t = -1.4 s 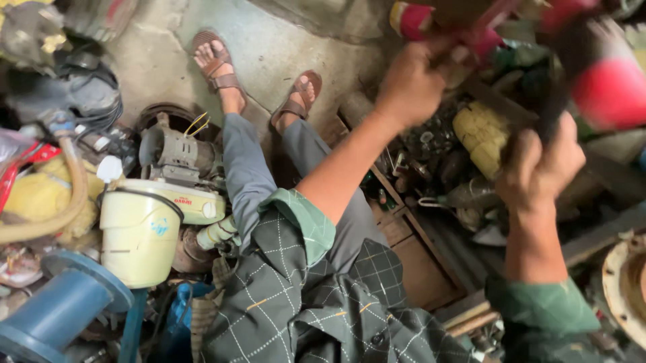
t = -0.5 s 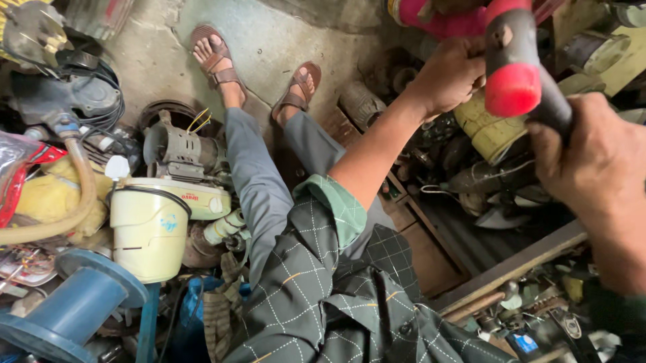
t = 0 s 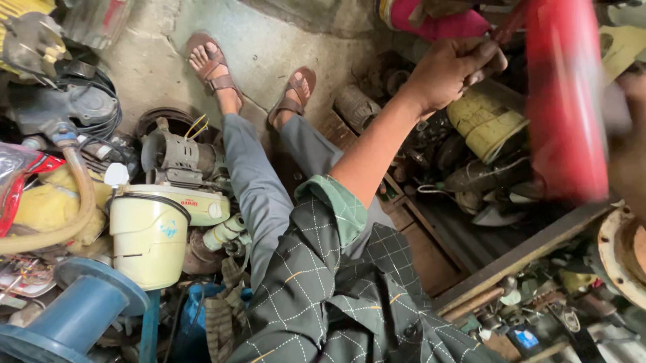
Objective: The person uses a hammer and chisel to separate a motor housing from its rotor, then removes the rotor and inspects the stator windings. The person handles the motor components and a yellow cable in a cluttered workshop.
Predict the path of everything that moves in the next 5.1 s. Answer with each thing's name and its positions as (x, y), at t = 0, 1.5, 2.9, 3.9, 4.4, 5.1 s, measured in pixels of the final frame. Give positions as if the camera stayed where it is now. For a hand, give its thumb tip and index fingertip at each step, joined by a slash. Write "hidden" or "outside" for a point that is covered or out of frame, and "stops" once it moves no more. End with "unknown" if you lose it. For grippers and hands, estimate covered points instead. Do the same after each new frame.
mallet with red faces and black handle: (565, 101) (515, 123) (586, 325) (604, 302) (619, 313) (645, 332)
red-handled chisel: (507, 28) (501, 17) (467, 188) outside outside hidden
left hand: (494, 46)/(502, 67) (492, 30)/(495, 45) (441, 226)/(420, 230) unknown
right hand: (557, 140)/(592, 108) (509, 161)/(509, 153) (535, 322)/(542, 322) (590, 285)/(590, 303) outside/(618, 264) outside

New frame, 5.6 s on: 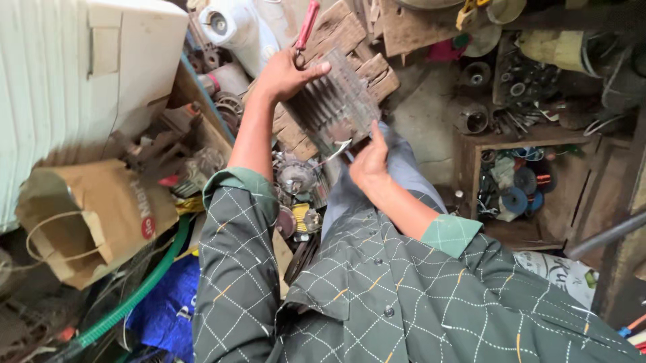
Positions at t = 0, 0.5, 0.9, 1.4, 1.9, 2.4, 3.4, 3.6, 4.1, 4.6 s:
mallet with red faces and black handle: (609, 236) (609, 236) (609, 236) (609, 236) (609, 236) outside (476, 237) (445, 199) (415, 174) (408, 188)
red-handled chisel: (306, 28) (273, 137) (326, 162) (324, 172) (314, 191) (345, 215) (367, 178) (365, 170) (352, 159) (352, 154)
grey finned motor housing: (331, 103) (337, 120) (342, 108) (341, 112) (325, 121) (325, 121) hidden hidden hidden hidden
left hand: (331, 69)/(305, 65) (298, 122)/(303, 117) (319, 146)/(330, 127) (323, 178)/(347, 177) (322, 201)/(327, 195) (341, 230)/(346, 218) (370, 194)/(366, 188) (365, 177)/(358, 176) (353, 165)/(354, 171) (352, 164)/(350, 166)
right hand: (376, 117)/(354, 111) (343, 90)/(353, 103) (311, 109)/(331, 71) (306, 109)/(310, 66) (420, 199)/(437, 184) (579, 212)/(588, 218) (458, 241)/(456, 229) (438, 216)/(436, 203) (412, 186)/(410, 169) (412, 187)/(411, 171)

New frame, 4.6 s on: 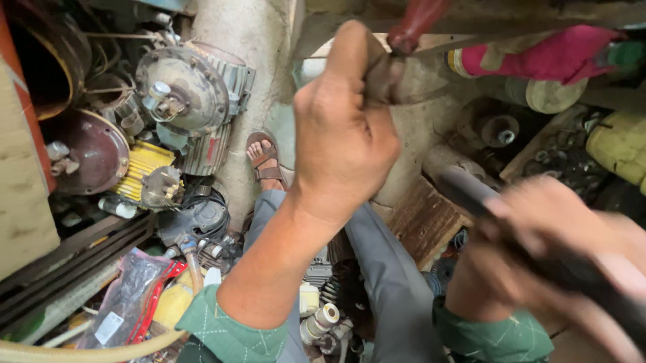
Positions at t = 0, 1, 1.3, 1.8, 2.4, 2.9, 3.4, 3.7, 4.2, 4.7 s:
mallet with red faces and black handle: (560, 262) (551, 64) (574, 307) (581, 179) (529, 171) (529, 116) (515, 268) (518, 154) (504, 105) (601, 175)
red-handled chisel: (414, 26) (418, 24) (416, 14) (431, 41) (362, 28) (353, 5) (363, 20) (365, 18) (355, 9) (391, 18)
left hand: (371, 74)/(373, 69) (402, 57)/(381, 78) (391, 54)/(362, 73) (418, 74)/(395, 69) (360, 37)/(351, 31) (352, 20)/outside (349, 40)/(363, 28) (343, 43)/(353, 37) (339, 29)/(348, 30) (367, 47)/(381, 37)
right hand: (580, 268)/(580, 208) (494, 180)/(484, 160) (499, 252)/(508, 192) (473, 165)/(471, 174) (410, 194)/(410, 166) (408, 156)/(424, 143) (474, 284)/(477, 220) (409, 174)/(404, 159) (399, 163)/(404, 141) (463, 207)/(458, 181)

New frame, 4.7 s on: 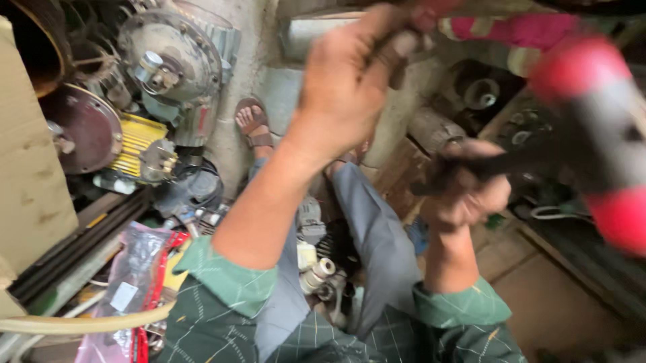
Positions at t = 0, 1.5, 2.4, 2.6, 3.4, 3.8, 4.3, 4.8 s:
mallet with red faces and black handle: (580, 146) (584, 140) outside (561, 103) (583, 279) outside outside hidden
red-handled chisel: (429, 14) (588, 16) (571, 1) outside (387, 165) (177, 149) outside hidden
left hand: (406, 39)/(417, 30) (517, 90)/(535, 83) (522, 68)/(536, 62) (508, 66)/(526, 68) (359, 225)/(372, 209) (166, 223)/(189, 222) (469, 120)/(401, 63) unknown
right hand: (472, 171)/(465, 149) (585, 250)/(616, 224) (629, 256)/outside (592, 188)/(629, 189) (548, 328)/(539, 315) outside outside unknown

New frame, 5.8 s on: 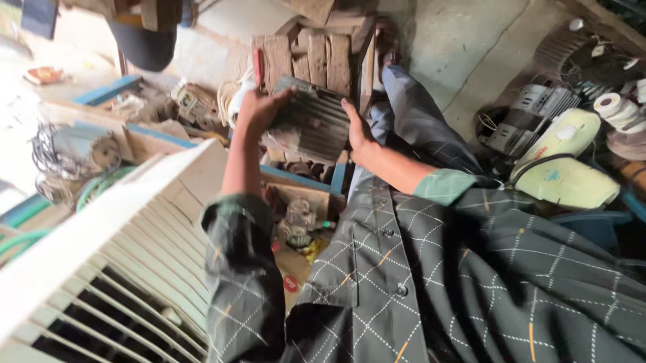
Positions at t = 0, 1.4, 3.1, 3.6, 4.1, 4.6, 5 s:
mallet with red faces and black handle: hidden hidden outside (493, 28) (394, 28) (383, 55) (503, 74)
red-handled chisel: (258, 69) (245, 121) (390, 162) (397, 101) (376, 84) (370, 88) (372, 96)
grey finned motor housing: (308, 121) (313, 136) hidden hidden hidden hidden hidden
left hand: (294, 88)/(284, 85) (283, 126)/(267, 134) (411, 170)/(409, 161) (408, 106)/(401, 100) (387, 90)/(396, 81) (378, 93)/(376, 83) (381, 103)/(385, 93)
right hand: (345, 97)/(331, 105) (338, 180)/(343, 147) outside (509, 52)/(501, 52) (439, 32)/(422, 30) (426, 58)/(401, 52) (524, 86)/(491, 66)

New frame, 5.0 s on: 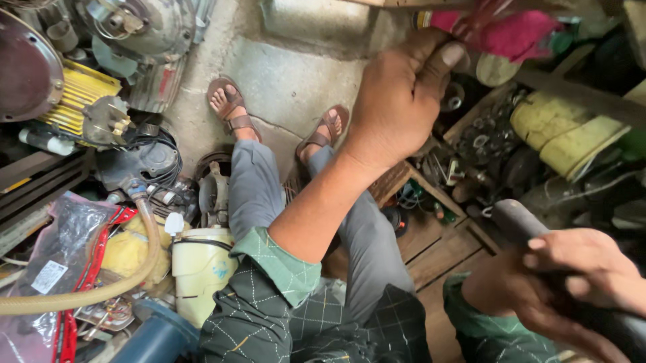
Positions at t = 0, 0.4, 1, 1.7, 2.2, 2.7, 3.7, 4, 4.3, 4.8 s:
mallet with red faces and black handle: (580, 297) (583, 268) (428, 72) (312, 62) (344, 35) (348, 105) (474, 101) (535, 290) (574, 140) (559, 109)
red-handled chisel: (478, 18) (471, 27) hidden hidden hidden hidden (411, 31) (432, 27) (448, 26) (463, 23)
left hand: (458, 44)/(458, 52) (454, 54)/(456, 59) (399, 50)/(404, 48) (439, 93)/(425, 77) unknown
right hand: (605, 348)/(575, 272) (560, 271)/(539, 204) (424, 149)/(450, 118) (295, 114)/(331, 89) (296, 95)/(345, 61) (309, 170)/(345, 141) (412, 160)/(460, 141) (490, 195)/(577, 171) (469, 195)/(537, 178) (470, 178)/(529, 159)

